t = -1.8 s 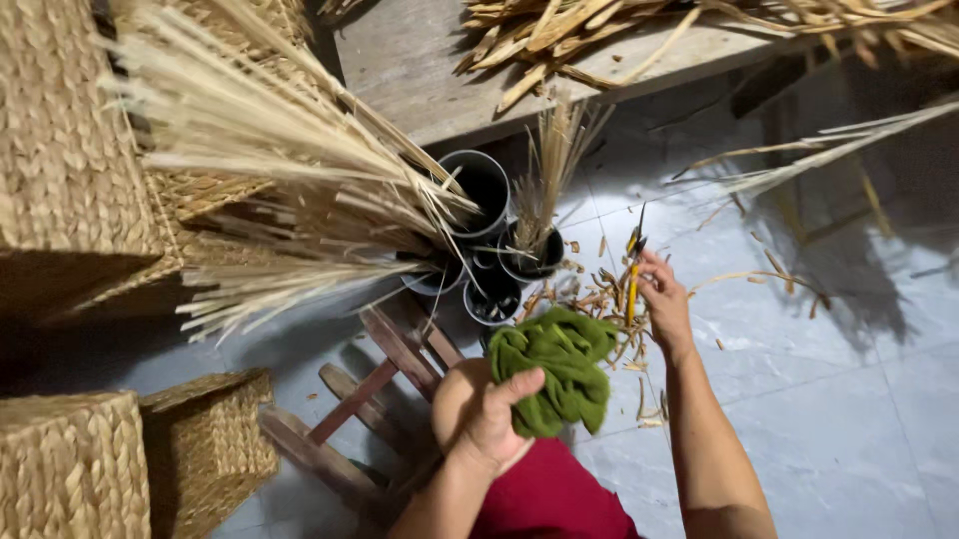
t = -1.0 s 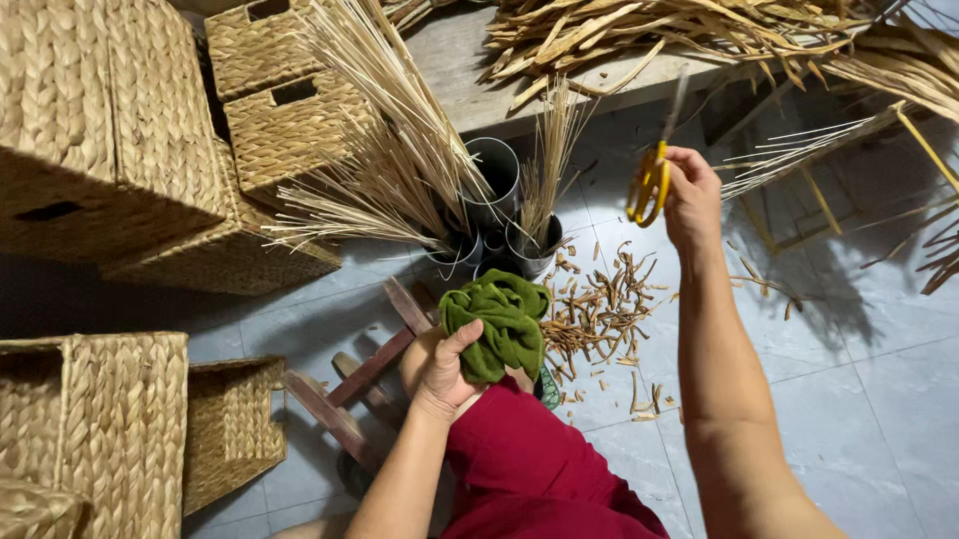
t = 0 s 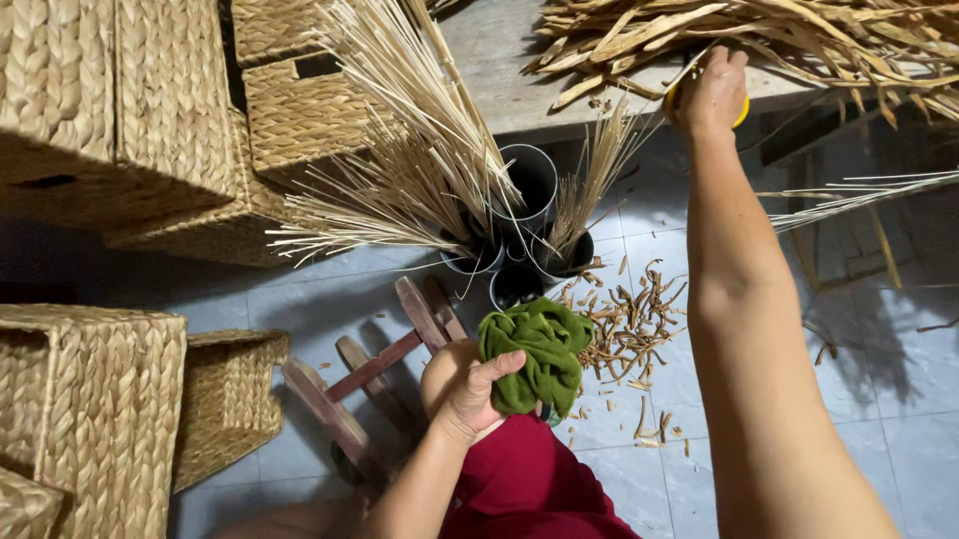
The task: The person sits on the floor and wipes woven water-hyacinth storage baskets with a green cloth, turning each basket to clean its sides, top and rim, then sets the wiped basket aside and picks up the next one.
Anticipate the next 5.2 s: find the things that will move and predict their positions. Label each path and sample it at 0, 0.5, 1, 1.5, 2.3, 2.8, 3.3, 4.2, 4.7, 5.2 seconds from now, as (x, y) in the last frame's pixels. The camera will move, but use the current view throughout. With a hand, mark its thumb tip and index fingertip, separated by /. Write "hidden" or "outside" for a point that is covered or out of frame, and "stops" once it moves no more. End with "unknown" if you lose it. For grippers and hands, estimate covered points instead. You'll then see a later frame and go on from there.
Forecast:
green cloth: (536, 353) (534, 347) (546, 334) (548, 337) (515, 300) (432, 233) (433, 247) (439, 250) (449, 240) (518, 201)
grey pipe holder with thin sticks: (521, 228) (521, 228) (518, 224) (581, 236) (632, 224) stops
rectangular woven basket with handle slots: (318, 127) (318, 127) (318, 127) (318, 127) (318, 127) (318, 127) (318, 127) (334, 169) (345, 164) (308, 197)
left hand: (517, 356)/(539, 333) (517, 352)/(540, 325) (530, 335)/(556, 315) (534, 338)/(559, 318) (486, 304)/(521, 273) (369, 184)/(368, 172) (399, 173)/(345, 126) (343, 118)/(331, 103) (339, 103)/(332, 97) (274, 141)/(261, 130)
right hand: (689, 66)/(705, 45) (658, 139)/(658, 141) (534, 178)/(544, 203) (611, 195)/(607, 197) (558, 335)/(572, 254) (430, 221)/(432, 202) (433, 230)/(436, 210) (435, 234)/(439, 214) (449, 220)/(454, 202) (542, 173)/(530, 163)

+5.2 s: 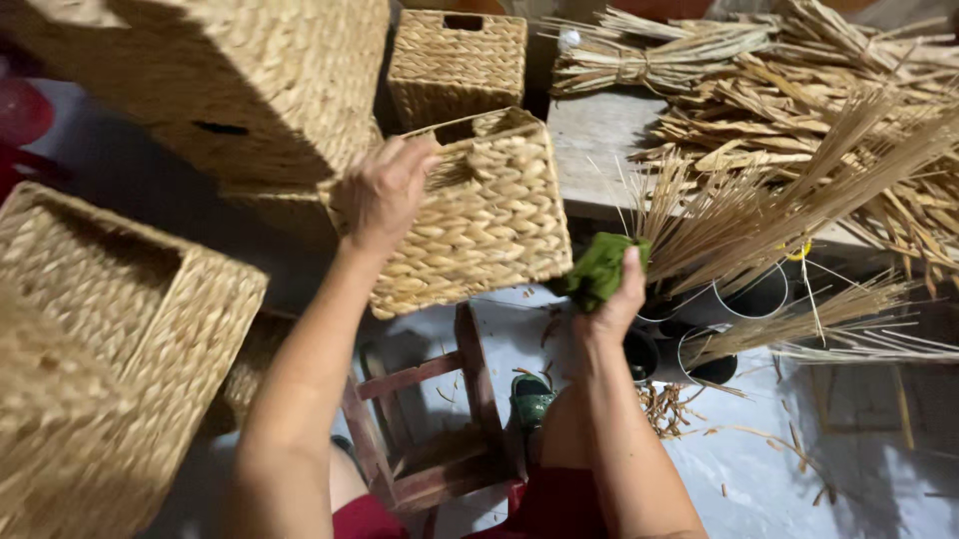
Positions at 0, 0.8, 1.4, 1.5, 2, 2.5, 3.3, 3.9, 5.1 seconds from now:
green cloth: (602, 268) (611, 316) (604, 415) (607, 414) (621, 414) (589, 508) (520, 501) outside (552, 523)
rectangular woven basket with handle slots: (457, 213) (422, 446) (446, 440) (452, 439) (462, 425) (433, 493) (449, 490) (455, 444) (471, 445)
left hand: (437, 160)/(433, 149) (420, 389)/(413, 379) outside outside unknown
right hand: (634, 251)/(621, 240) (660, 300)/(613, 274) (610, 417)/(604, 378) (611, 418)/(606, 382) (628, 410)/(624, 380) outside/(608, 482) (512, 536)/(493, 530) outside outside

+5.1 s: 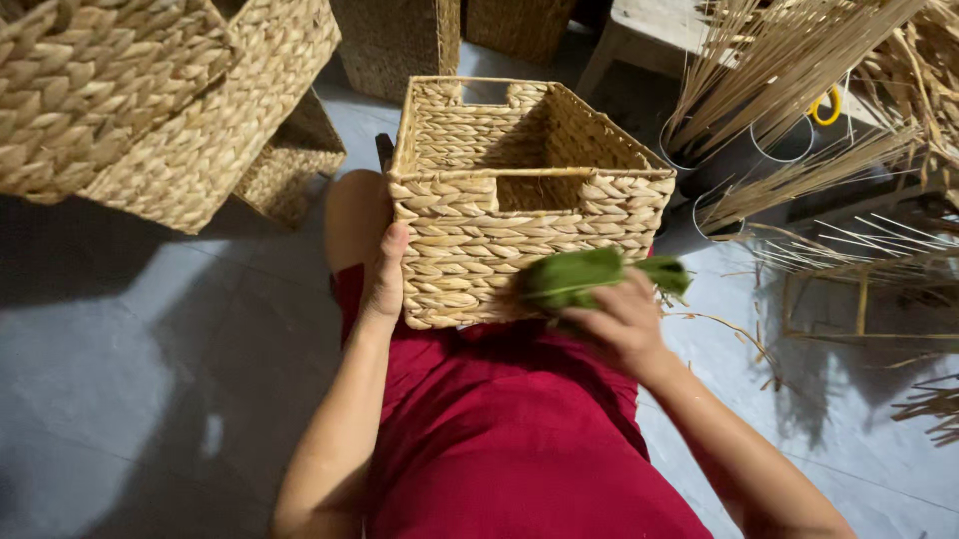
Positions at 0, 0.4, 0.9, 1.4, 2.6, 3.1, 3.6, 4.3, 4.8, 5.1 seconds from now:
green cloth: (587, 281) (527, 284) (569, 276) (487, 259) (583, 216) (554, 230) (548, 245) (450, 257) (605, 259) (471, 263)
rectangular woven basket with handle slots: (527, 207) (523, 204) (533, 197) (523, 198) (522, 200) (527, 197) (534, 192) stops
left hand: (393, 230)/(409, 195) (394, 219)/(414, 188) (405, 220)/(398, 164) (390, 213)/(427, 204) (390, 216)/(414, 189) (401, 212)/(396, 159) (396, 211)/(396, 163) (400, 203)/(396, 146) (406, 205)/(391, 147) (398, 199)/(426, 181)
right hand: (566, 327)/(563, 310) (492, 336)/(485, 311) (548, 322)/(546, 298) (463, 320)/(451, 290) (557, 268)/(557, 238) (514, 285)/(512, 254) (536, 297)/(525, 274) (443, 327)/(416, 304) (587, 308)/(587, 284) (458, 325)/(441, 300)

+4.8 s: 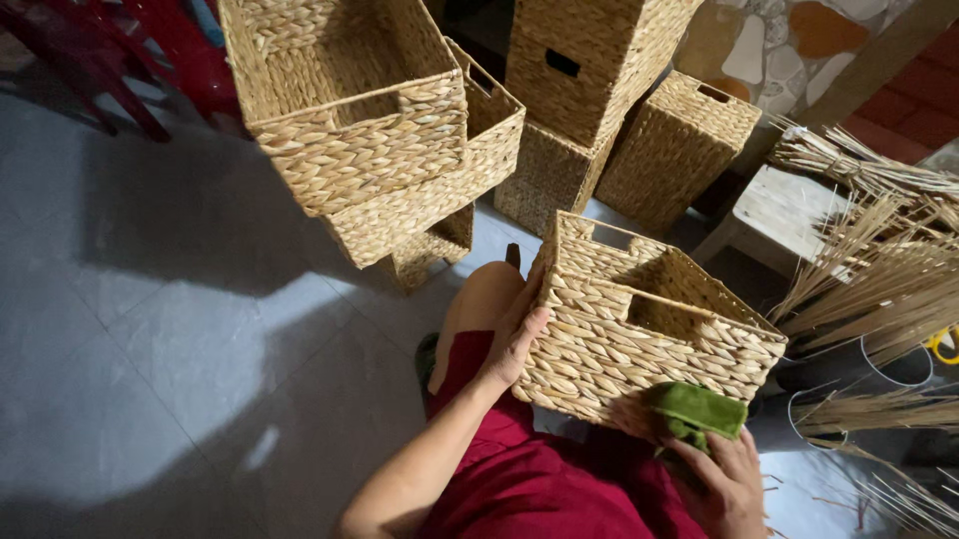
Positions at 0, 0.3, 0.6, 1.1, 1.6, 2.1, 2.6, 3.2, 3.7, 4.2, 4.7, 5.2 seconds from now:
green cloth: (695, 418) (573, 374) (575, 378) (666, 388) (653, 383) (624, 377) (726, 409) (780, 425) (847, 428) (804, 387) (532, 305) (722, 321)
rectangular woven basket with handle slots: (644, 329) (637, 329) (618, 336) (615, 339) (614, 339) (620, 332) (643, 332) (628, 336) (598, 362) (589, 356) (601, 356) (596, 346)
left hand: (543, 308)/(540, 263) (527, 303)/(551, 297) (508, 312)/(524, 306) (501, 322)/(515, 310) (506, 320)/(518, 303) (514, 307)/(524, 290) (723, 343)/(740, 304) (559, 279)/(562, 278) (467, 231)/(473, 246) (473, 262)/(472, 274) (479, 265)/(475, 278) (519, 256)/(516, 266)
right hand: (666, 461)/(672, 435) (543, 425)/(539, 395) (560, 431)/(557, 400) (612, 414)/(622, 387) (624, 402)/(629, 385) (581, 414)/(587, 390) (708, 436)/(727, 419) (800, 422)/(808, 406) (843, 410)/(834, 389) (823, 374)/(819, 361) (524, 342)/(520, 305) (714, 359)/(723, 339)

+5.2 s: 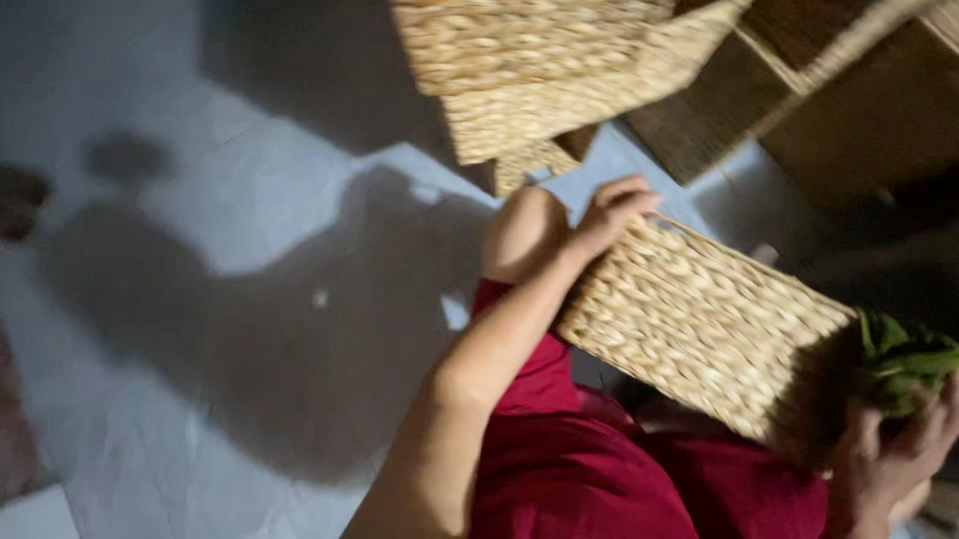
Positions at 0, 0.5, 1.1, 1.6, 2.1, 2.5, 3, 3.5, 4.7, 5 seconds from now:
green cloth: (902, 364) (652, 277) (843, 383) (644, 317) (843, 423) (684, 335) (738, 425) (934, 478) outside outside
rectangular woven basket with handle slots: (712, 332) (748, 327) (727, 317) (759, 336) (745, 349) (746, 352) (758, 361) (759, 362) (732, 375) (731, 378)
left hand: (658, 197)/(648, 207) (661, 184)/(645, 202) (679, 187)/(655, 203) (654, 186)/(651, 198) (648, 205)/(628, 221) (637, 194)/(636, 229) (638, 229)/(636, 247) (610, 210)/(653, 213) (758, 323)/(824, 332) (762, 351)/(812, 326)
right hand: (862, 401)/(891, 384) (635, 338)/(631, 301) (788, 382)/(802, 352) (616, 388)/(610, 349) (797, 457)/(830, 434) (627, 393)/(639, 351) (693, 465)/(711, 440) (925, 493)/(947, 484) outside outside

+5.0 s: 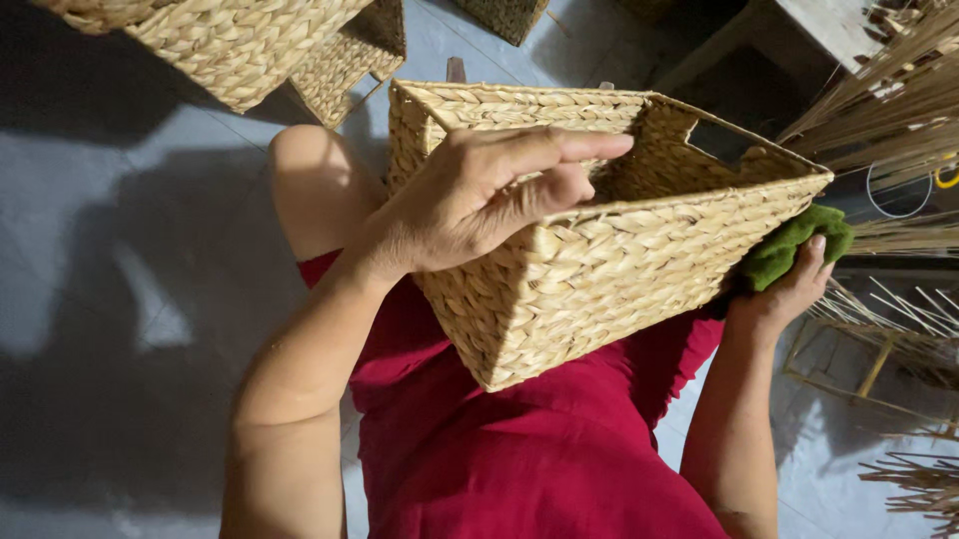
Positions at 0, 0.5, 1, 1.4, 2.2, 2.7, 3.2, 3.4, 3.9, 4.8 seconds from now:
green cloth: (797, 244) (788, 243) (729, 242) (561, 251) (659, 248) (592, 259) (636, 252) (496, 262) (685, 239) (644, 165)
rectangular woven basket with handle slots: (592, 228) (594, 228) (627, 233) (645, 231) (625, 225) (610, 216) (596, 205) (600, 201) (591, 200) (577, 199)
left hand: (579, 201)/(624, 150) (561, 263)/(520, 225) (544, 207)/(499, 209) (512, 164)/(487, 178) (468, 114)/(477, 157) (448, 117)/(460, 149) (421, 113)/(457, 123) (424, 112)/(458, 120) (420, 111)/(458, 125) (410, 111)/(448, 119)
right hand: (821, 242)/(827, 216) (811, 244)/(820, 224) (696, 265)/(727, 240) (522, 318)/(532, 276) (615, 285)/(631, 259) (575, 304)/(576, 283) (592, 296)/(600, 263) (487, 326)/(472, 293) (652, 268)/(672, 247) (629, 203)/(635, 183)

